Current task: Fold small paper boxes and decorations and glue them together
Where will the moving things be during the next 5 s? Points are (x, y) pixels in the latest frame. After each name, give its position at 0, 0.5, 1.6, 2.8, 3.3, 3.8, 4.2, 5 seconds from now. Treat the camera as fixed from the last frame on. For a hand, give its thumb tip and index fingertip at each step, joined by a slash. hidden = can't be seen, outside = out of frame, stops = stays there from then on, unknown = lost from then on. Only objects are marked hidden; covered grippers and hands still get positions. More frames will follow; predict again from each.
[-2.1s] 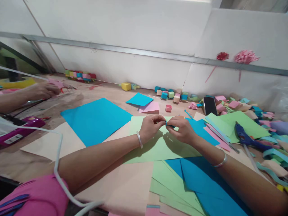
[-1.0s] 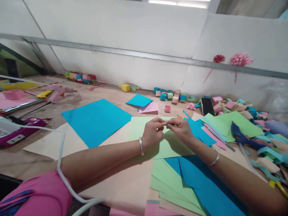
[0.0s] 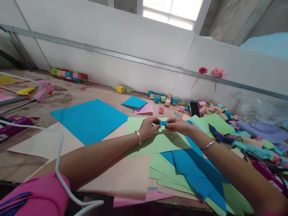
small folded blue paper piece: (163, 123) (165, 127) (170, 132) (167, 130) (168, 130) stops
blue hot glue gun: (217, 134) (217, 134) (216, 132) (198, 142) (189, 148) stops
left hand: (160, 126)/(161, 123) (166, 131)/(166, 126) (169, 136)/(170, 134) (167, 132)/(163, 131) (160, 134)/(164, 133) (160, 135)/(165, 135) (160, 136)/(165, 135) (164, 134)/(165, 133)
right hand: (164, 126)/(166, 126) (168, 131)/(167, 128) (218, 134)/(218, 130) (197, 152)/(191, 146) (191, 157)/(187, 155) (190, 158)/(185, 155) (190, 155)/(185, 150) (191, 155)/(188, 155)

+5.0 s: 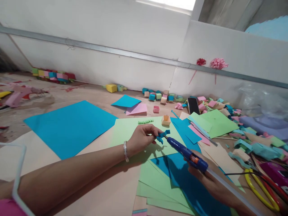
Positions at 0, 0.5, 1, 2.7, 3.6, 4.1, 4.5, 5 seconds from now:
small folded blue paper piece: (162, 135) (163, 136) (163, 136) (163, 138) (177, 158) (175, 163) stops
blue hot glue gun: (188, 155) (189, 155) (189, 155) (194, 155) (203, 147) (201, 148) (200, 148) (197, 150)
left hand: (156, 139)/(158, 138) (157, 140)/(158, 139) (158, 139)/(158, 138) (158, 142)/(159, 139) (169, 159)/(174, 157) (177, 175)/(176, 162) (177, 169)/(177, 167) (174, 168)/(174, 168)
right hand: (189, 165)/(185, 164) (188, 166)/(185, 164) (188, 165)/(188, 166) (192, 165)/(193, 165) (183, 164)/(189, 158) (183, 158)/(190, 158) (182, 159)/(187, 158) (180, 161)/(185, 160)

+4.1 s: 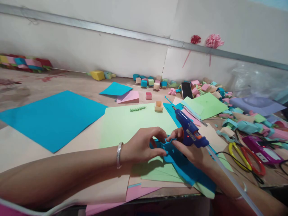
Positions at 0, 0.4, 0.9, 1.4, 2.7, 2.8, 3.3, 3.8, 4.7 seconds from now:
small folded blue paper piece: (165, 144) (165, 142) (164, 143) (165, 142) (164, 144) (164, 145) (160, 134) (155, 127) (155, 128)
blue hot glue gun: (190, 128) (188, 128) (186, 131) (184, 131) (181, 131) (182, 131) (192, 128) (187, 145) (187, 144)
left hand: (167, 154)/(166, 143) (167, 149)/(167, 147) (165, 148)/(165, 149) (162, 148)/(163, 147) (163, 146)/(165, 143) (163, 146)/(164, 145) (160, 137)/(163, 135) (153, 128)/(154, 127) (152, 129)/(156, 128)
right hand: (172, 139)/(179, 139) (172, 140)/(177, 139) (170, 142)/(175, 141) (169, 142)/(174, 140) (170, 145)/(172, 142) (170, 145)/(171, 143) (180, 137)/(182, 141) (176, 156)/(185, 159) (176, 155)/(187, 158)

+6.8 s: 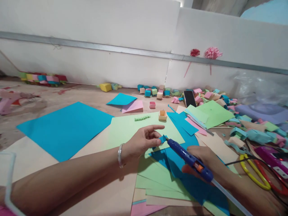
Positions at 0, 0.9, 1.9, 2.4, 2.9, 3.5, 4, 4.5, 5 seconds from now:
small folded blue paper piece: (162, 139) (163, 141) (165, 140) (166, 146) (165, 149) (165, 151) (165, 143) (162, 144) (162, 143)
blue hot glue gun: (190, 160) (185, 165) (202, 137) (183, 137) (184, 136) (184, 136) (222, 120) (179, 128) (182, 134)
left hand: (164, 143)/(164, 128) (164, 144)/(163, 123) (166, 144)/(160, 121) (164, 149)/(163, 125) (164, 151)/(167, 128) (165, 154)/(167, 129) (167, 147)/(167, 135) (166, 146)/(165, 144) (164, 144)/(166, 135)
right hand: (181, 167)/(194, 170) (187, 160)/(192, 167) (182, 152)/(190, 147) (167, 150)/(171, 143) (169, 148)/(174, 146) (168, 150)/(177, 150) (206, 128)/(205, 128) (168, 144)/(173, 139) (169, 147)/(174, 143)

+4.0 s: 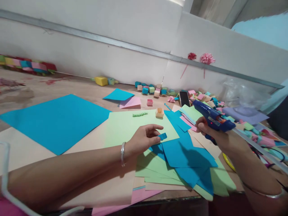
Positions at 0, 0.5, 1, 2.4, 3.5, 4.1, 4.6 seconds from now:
small folded blue paper piece: (162, 137) (160, 138) (160, 137) (165, 141) (164, 143) (156, 128) (154, 125)
blue hot glue gun: (212, 117) (176, 124) (178, 128) (179, 127) (178, 128) (180, 127) (176, 134)
left hand: (165, 140)/(164, 130) (164, 139)/(162, 138) (162, 138)/(163, 130) (164, 145)/(167, 139) (162, 149)/(166, 141) (158, 134)/(156, 126) (154, 131)/(154, 123)
right hand: (199, 124)/(198, 124) (166, 137)/(171, 133) (166, 140)/(171, 137) (167, 137)/(169, 134) (167, 138)/(168, 136) (170, 135)/(176, 138) (168, 144)/(183, 147)

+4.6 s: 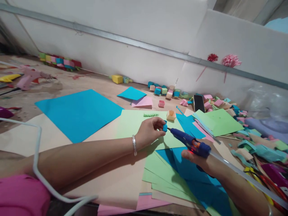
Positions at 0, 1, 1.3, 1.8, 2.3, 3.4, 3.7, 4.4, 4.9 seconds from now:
blue hot glue gun: (190, 142) (190, 141) (189, 142) (202, 121) (158, 95) (185, 137) (184, 138) (186, 137) (186, 136)
small pink paper box: (161, 104) (161, 104) (161, 104) (161, 104) hidden (171, 130) stops
left hand: (165, 134)/(166, 126) (165, 134)/(166, 126) (165, 134)/(166, 126) (166, 135)/(166, 126) (164, 132)/(164, 124) (163, 136)/(170, 121) (165, 136)/(171, 121) (163, 139)/(171, 119) (163, 141)/(171, 119)
right hand: (181, 151)/(198, 157) (179, 152)/(195, 159) (179, 151)/(195, 160) (188, 126)/(194, 131) (157, 97)/(158, 95) (175, 137)/(178, 139) stops

